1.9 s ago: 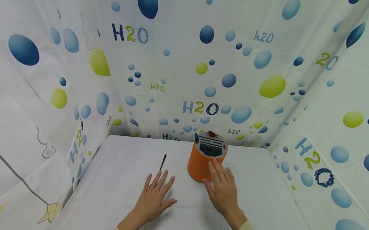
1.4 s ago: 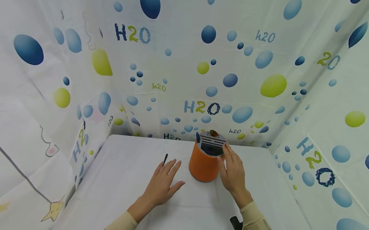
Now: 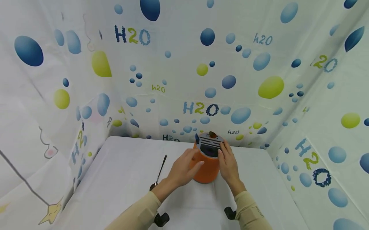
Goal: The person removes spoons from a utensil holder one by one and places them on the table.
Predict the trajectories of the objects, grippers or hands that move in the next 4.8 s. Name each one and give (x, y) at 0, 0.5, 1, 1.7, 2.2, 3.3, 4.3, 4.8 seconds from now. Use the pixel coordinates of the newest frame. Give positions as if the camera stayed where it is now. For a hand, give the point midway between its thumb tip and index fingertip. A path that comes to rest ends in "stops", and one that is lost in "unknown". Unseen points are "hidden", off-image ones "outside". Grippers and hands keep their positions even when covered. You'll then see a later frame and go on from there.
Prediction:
purple long-handled spoon: (210, 152) (211, 151) (212, 151) (212, 149) (210, 146) (174, 171) (163, 192) (164, 199)
left hand: (198, 156) (206, 146) (211, 149) (213, 150) (213, 147) (174, 157) (165, 173) (167, 178)

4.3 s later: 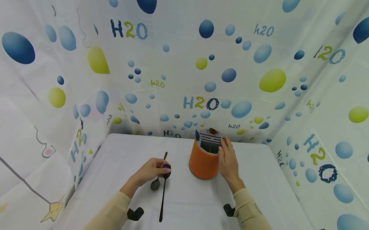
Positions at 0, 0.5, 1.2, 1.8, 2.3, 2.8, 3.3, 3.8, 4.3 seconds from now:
purple long-handled spoon: (164, 188) (166, 196) (165, 199) (164, 200) stops
left hand: (166, 169) (168, 175) (167, 178) (165, 178) (164, 179) (163, 178) (162, 179) (162, 179) (162, 175)

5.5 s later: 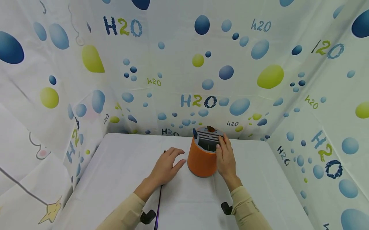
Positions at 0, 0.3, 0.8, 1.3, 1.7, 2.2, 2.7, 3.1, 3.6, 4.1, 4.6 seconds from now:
blue long-handled spoon: (195, 133) (195, 133) (195, 133) (195, 133) (194, 132) (194, 131) (196, 129) (198, 126) (199, 124) (201, 125) (196, 130)
left hand: (180, 157) (184, 152) (188, 141) (190, 133) (192, 131) (193, 134) (193, 130) (195, 125) (197, 122) (196, 115) (190, 116)

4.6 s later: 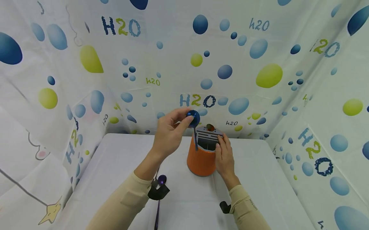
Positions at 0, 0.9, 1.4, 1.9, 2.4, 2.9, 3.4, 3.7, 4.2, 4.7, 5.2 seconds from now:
blue long-handled spoon: (195, 130) (180, 165) (175, 179) (172, 189) (171, 193) (170, 197) (171, 198) (170, 200) stops
left hand: (189, 116) (178, 147) (173, 159) (170, 166) (169, 169) (170, 173) stops

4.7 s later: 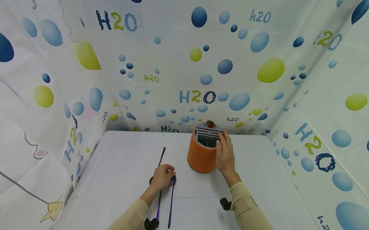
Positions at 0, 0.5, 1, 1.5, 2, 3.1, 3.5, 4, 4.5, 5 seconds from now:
left hand: (170, 171) (170, 172) (168, 173) (167, 173) (166, 170) (171, 160) (176, 159) (182, 152) (188, 138) (193, 131)

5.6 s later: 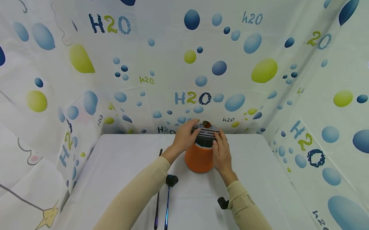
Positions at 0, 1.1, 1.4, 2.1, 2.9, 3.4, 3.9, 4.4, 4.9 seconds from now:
gold spoon with dark green handle: (206, 124) (207, 126) (207, 125) (208, 123) (207, 119) (209, 120) (209, 130) (205, 142) (202, 151)
left hand: (195, 124) (204, 126) (204, 125) (204, 121) (204, 110) (205, 107) (204, 110) (201, 121) (199, 129)

